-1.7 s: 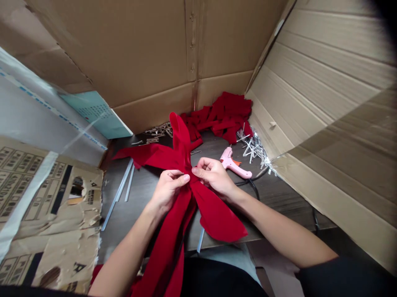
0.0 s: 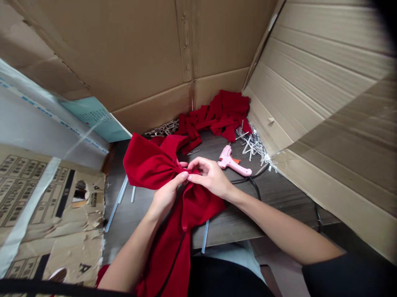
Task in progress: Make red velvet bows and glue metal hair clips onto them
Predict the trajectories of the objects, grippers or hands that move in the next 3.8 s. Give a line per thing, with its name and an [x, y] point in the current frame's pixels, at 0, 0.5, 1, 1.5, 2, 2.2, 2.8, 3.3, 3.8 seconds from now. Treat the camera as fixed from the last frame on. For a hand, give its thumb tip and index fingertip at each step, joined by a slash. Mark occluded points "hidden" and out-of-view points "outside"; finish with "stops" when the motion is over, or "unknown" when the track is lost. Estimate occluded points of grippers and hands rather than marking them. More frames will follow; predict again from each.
red velvet bow: [184, 175] [184, 176] [182, 175] [186, 176] [184, 175] [179, 178] [176, 183] stops
pink hot glue gun: [229, 159] [229, 159] [229, 159] [229, 159] [229, 159] [227, 162] [242, 162] [228, 169] [230, 158]
left hand: [186, 172]/[184, 163] [188, 172]/[187, 169] [186, 171]/[188, 175] [186, 173]/[188, 173] [181, 177]/[182, 169] [176, 180]/[177, 169] [173, 195]/[182, 180] stops
right hand: [187, 177]/[190, 171] [186, 179]/[193, 173] [184, 180]/[190, 174] [187, 180]/[193, 175] [198, 168]/[198, 167] [230, 166]/[227, 158] [239, 171]/[226, 174] [229, 174]/[215, 175] [226, 189]/[220, 174]

